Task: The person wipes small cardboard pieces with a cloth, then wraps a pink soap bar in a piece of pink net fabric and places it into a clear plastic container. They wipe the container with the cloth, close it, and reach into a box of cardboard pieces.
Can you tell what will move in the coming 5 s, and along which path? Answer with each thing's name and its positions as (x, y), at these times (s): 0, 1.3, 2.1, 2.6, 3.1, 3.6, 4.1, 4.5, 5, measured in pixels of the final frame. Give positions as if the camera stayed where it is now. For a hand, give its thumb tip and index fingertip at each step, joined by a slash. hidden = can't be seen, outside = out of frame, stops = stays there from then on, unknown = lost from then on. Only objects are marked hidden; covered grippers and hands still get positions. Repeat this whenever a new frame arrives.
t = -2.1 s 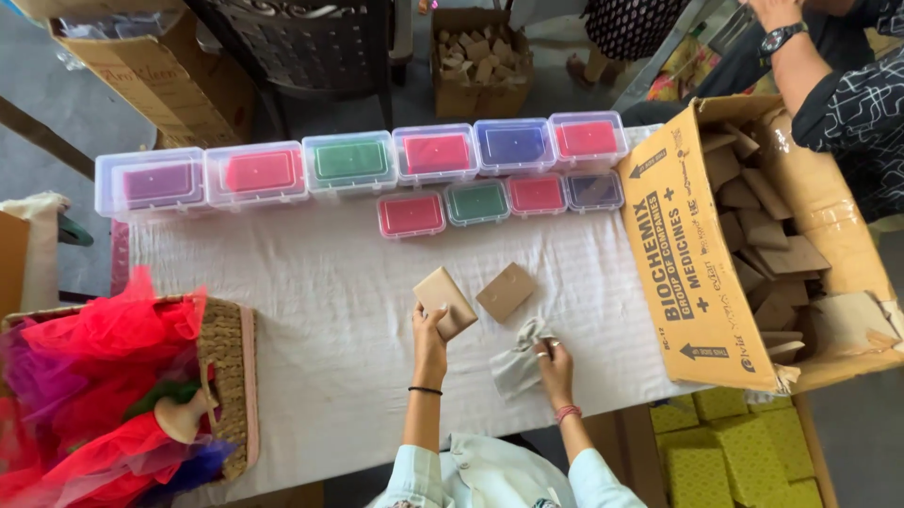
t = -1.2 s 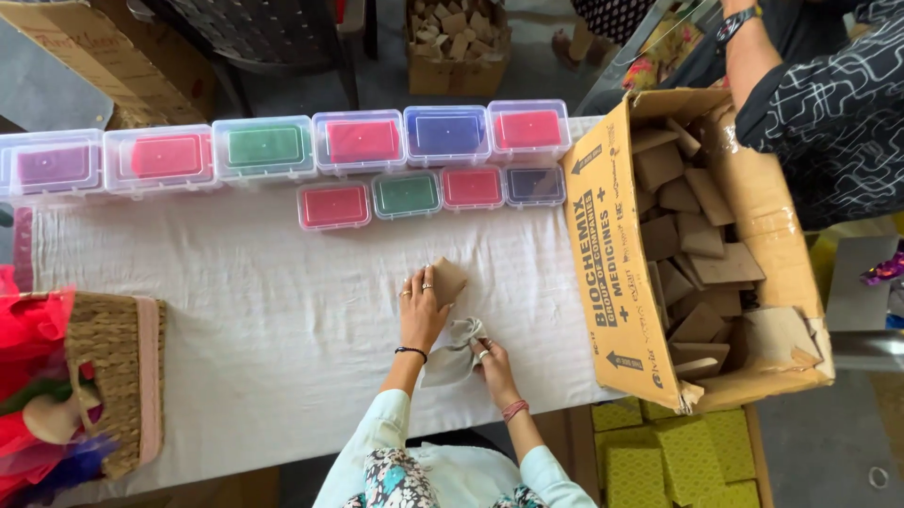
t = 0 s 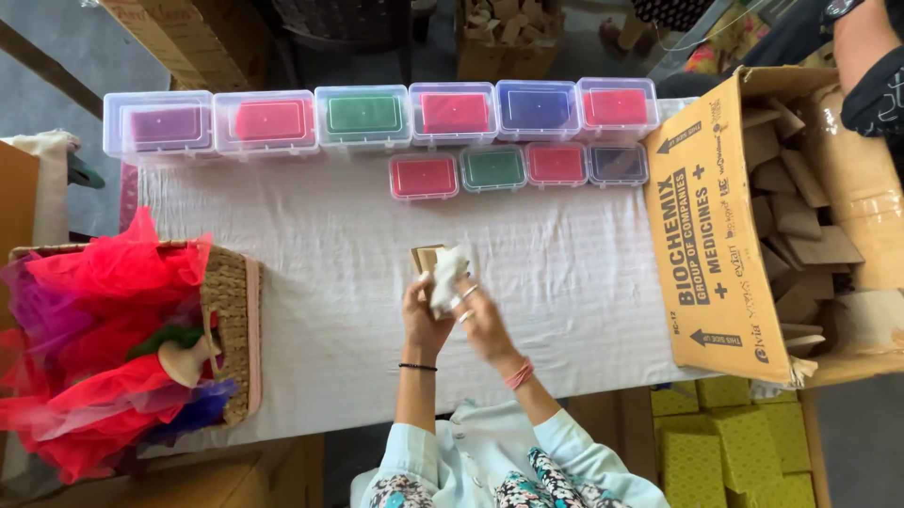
brown cardboard piece: (429, 265) (464, 263) (447, 259) (453, 260) (436, 266) (430, 273) (453, 278) (475, 287) (473, 277)
white wiping cloth: (449, 279) (489, 254) (471, 260) (467, 277) (453, 282) (451, 296) (515, 286) (536, 293) (536, 293)
left hand: (425, 278)/(445, 263) (436, 258)/(458, 249) (431, 251)/(439, 234) (450, 247)/(475, 255) (417, 247)/(439, 235) (399, 257)/(423, 253) (425, 250)/(427, 253) (452, 251)/(447, 239) (419, 263)/(409, 261)
right hand: (457, 301)/(453, 275) (487, 263)/(491, 250) (476, 288)/(470, 277) (472, 287)/(476, 271) (471, 294)/(462, 278) (458, 313)/(454, 298) (509, 293)/(516, 276) (478, 299)/(474, 281) (475, 308)/(483, 277)

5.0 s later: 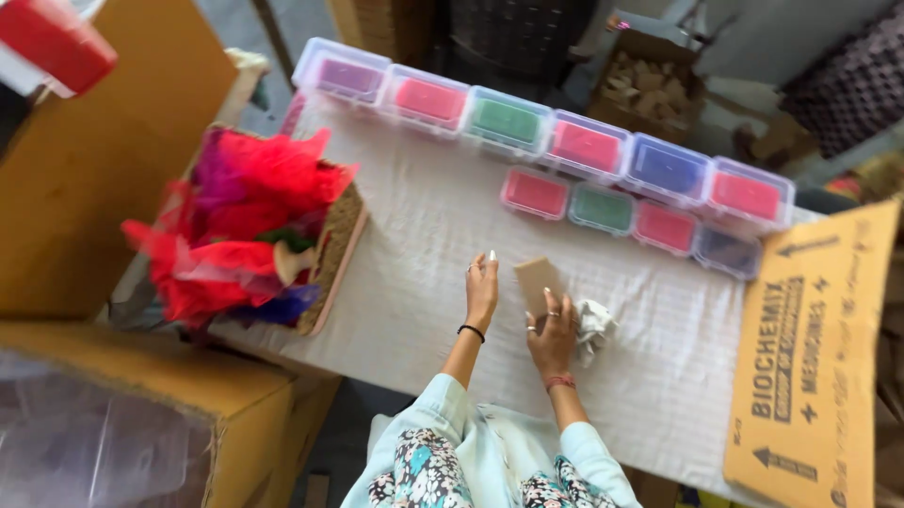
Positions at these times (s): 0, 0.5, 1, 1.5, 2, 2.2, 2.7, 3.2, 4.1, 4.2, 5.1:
light pink net fabric: hidden (237, 266) (237, 266) (237, 266) (215, 280) (221, 277) (213, 273) (504, 270) (518, 272) (512, 268) (491, 274)
left hand: (491, 255)/(480, 252) (458, 262)/(447, 251) (329, 315)/(300, 301) (293, 299)/(290, 299) (220, 284)/(211, 293) (217, 288)/(206, 284) (157, 293)/(151, 284) (475, 212)/(487, 218) (485, 244)/(489, 235) (475, 237)/(475, 226) (455, 245)/(448, 242)
right hand: (529, 315)/(549, 288) (532, 310)/(552, 283) (531, 310)/(552, 284) (530, 311)/(552, 285) (530, 311)/(551, 285) (530, 311)/(554, 284) (533, 311)/(556, 286) (576, 297)/(600, 265) (564, 291)/(560, 287) (561, 297)/(554, 291) (516, 319)/(495, 331)

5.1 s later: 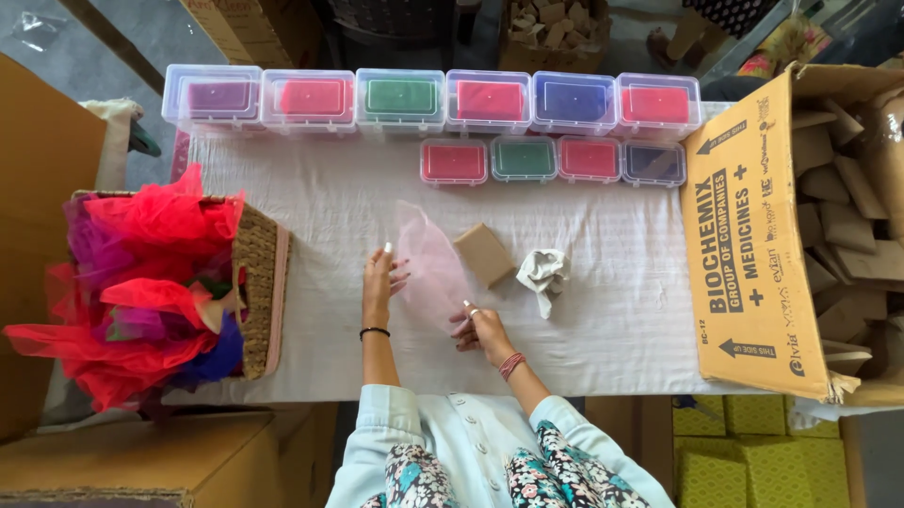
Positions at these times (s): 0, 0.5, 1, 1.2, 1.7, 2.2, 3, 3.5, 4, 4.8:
brown cardboard piece: (483, 255) (483, 255) (483, 255) (483, 255) (483, 255) (483, 255) (483, 255) (475, 255) (477, 256) (521, 246)
light pink net fabric: (431, 268) (421, 288) (418, 300) (415, 301) (407, 307) (407, 283) (401, 286) (406, 293) (410, 285) (418, 274)
left hand: (387, 250)/(383, 248) (393, 303)/(390, 300) (390, 321)/(388, 319) (384, 318)/(381, 315) (370, 346)/(369, 340) (415, 291)/(409, 276) (409, 277)/(401, 251) (435, 305)/(417, 268) (440, 292)/(411, 264) (453, 266)/(434, 241)
right hand: (468, 303)/(453, 321) (470, 304)/(460, 325) (463, 314)/(454, 320) (471, 314)/(484, 296) (410, 300)/(407, 265) (417, 297)/(417, 271) (452, 322)/(448, 295) (469, 286)/(493, 244) (473, 284)/(497, 245) (512, 270)/(534, 246)

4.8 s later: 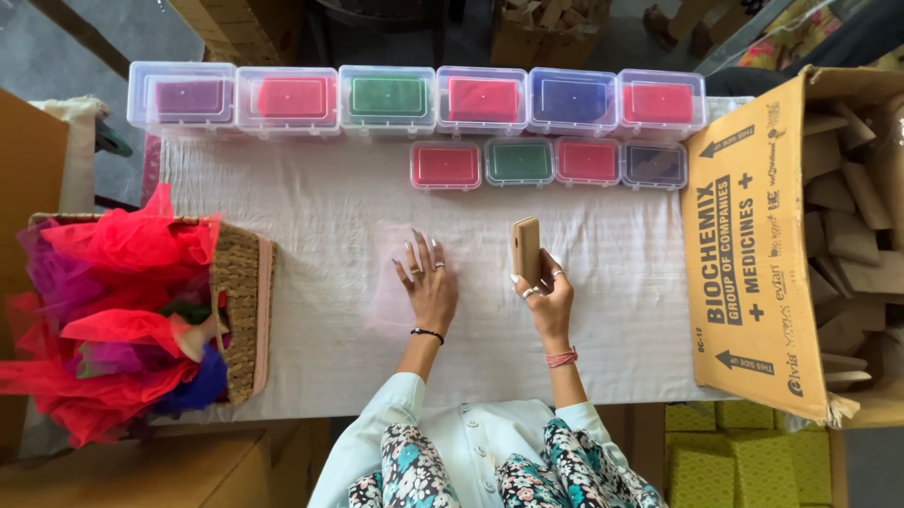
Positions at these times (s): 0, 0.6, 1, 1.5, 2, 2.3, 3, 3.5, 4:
brown cardboard piece: (527, 251) (530, 256) (436, 288) (435, 285) (440, 288) (446, 298) stops
light pink net fabric: (417, 278) (437, 281) (440, 287) (436, 283) (446, 284) (449, 282) (449, 290) (453, 296) (454, 288)
left hand: (454, 268)/(433, 242) (481, 268)/(465, 238) (372, 333)/(374, 334) (413, 336)/(426, 332) (425, 328)/(428, 332) (423, 332)/(435, 334) (402, 325)/(383, 315) (423, 363)/(417, 334) (418, 306)/(416, 302)
right hand: (516, 277)/(539, 249) (520, 281)/(542, 255) (450, 317)/(445, 268) (451, 309)/(446, 262) (451, 313)/(452, 259) (445, 354)/(455, 314) (501, 334)/(490, 328) (503, 337)/(503, 310) (495, 307)/(495, 306)

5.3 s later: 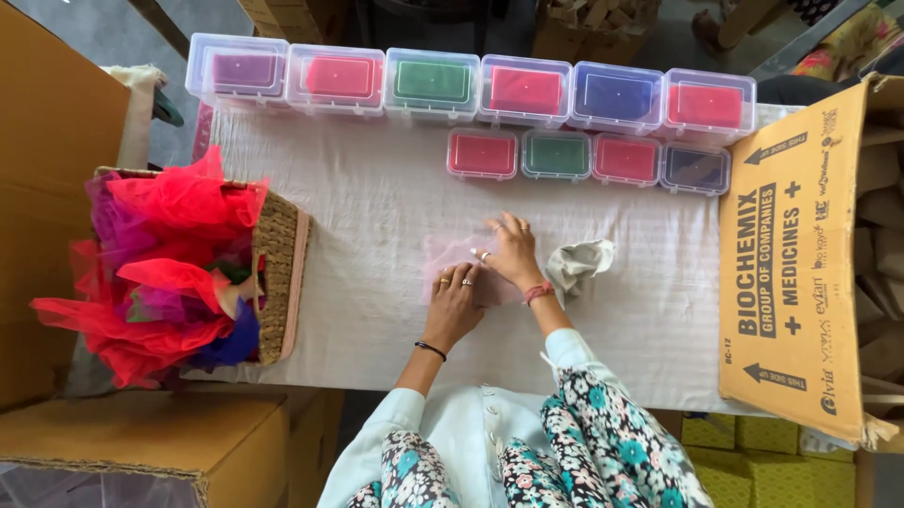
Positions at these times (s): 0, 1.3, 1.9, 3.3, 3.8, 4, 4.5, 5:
brown cardboard piece: (468, 281) (472, 287) (468, 289) (473, 295) (470, 300) (470, 300) (475, 295) (475, 293)
light pink net fabric: (468, 265) (482, 267) (469, 280) (470, 288) (466, 293) (467, 292) (474, 289) (473, 287)
left hand: (479, 308)/(476, 265) (478, 312)/(476, 270) (482, 309)/(465, 282) (454, 300)/(458, 298) (463, 321)/(471, 285) (464, 319)/(468, 287) (467, 313)/(468, 293) (465, 305)/(464, 294)
right hand: (478, 249)/(487, 222) (491, 219)/(487, 219) (475, 300)/(478, 273) (481, 317)/(476, 288) (482, 320)/(476, 292) (482, 321)/(476, 296) (485, 313)/(485, 303) (496, 308)/(485, 289)

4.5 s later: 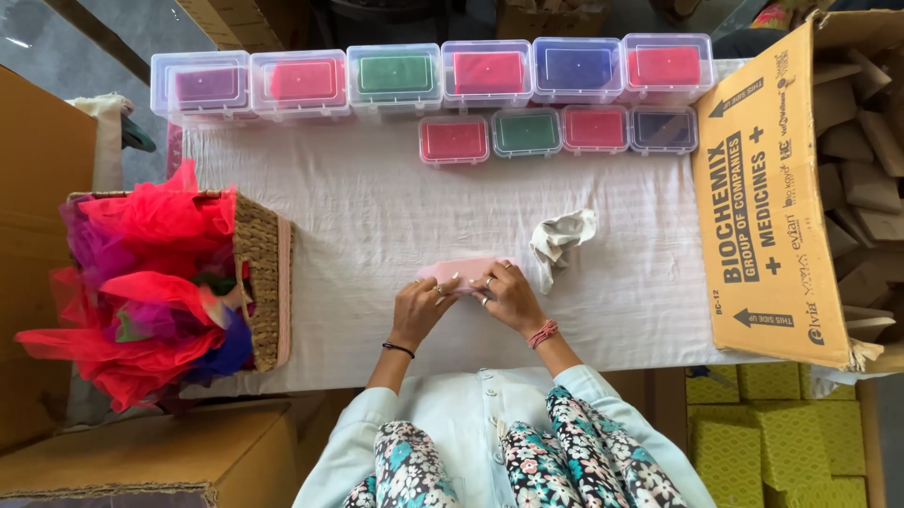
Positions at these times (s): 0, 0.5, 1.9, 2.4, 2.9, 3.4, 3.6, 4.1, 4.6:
brown cardboard piece: (463, 277) (462, 274) (472, 289) (461, 286) (449, 289) (450, 291) (455, 293) (467, 299) (472, 300)
light pink net fabric: (463, 274) (462, 272) (463, 287) (461, 286) (450, 289) (452, 291) (457, 293) (467, 299) (474, 300)
left hand: (459, 297)/(458, 277) (456, 289)/(453, 278) (409, 279)/(400, 268) (432, 267)/(440, 242) (406, 266)/(419, 262) (403, 263)/(414, 268) (416, 266)/(427, 274) (448, 292)/(452, 281) (486, 331)/(466, 267)
right hand: (476, 295)/(475, 285) (487, 288)/(473, 271) (490, 277)/(492, 263) (484, 277)/(491, 268) (472, 278)/(476, 272) (467, 283)/(470, 273) (469, 284)/(472, 274) (473, 287)/(475, 278) (473, 286)/(479, 281)

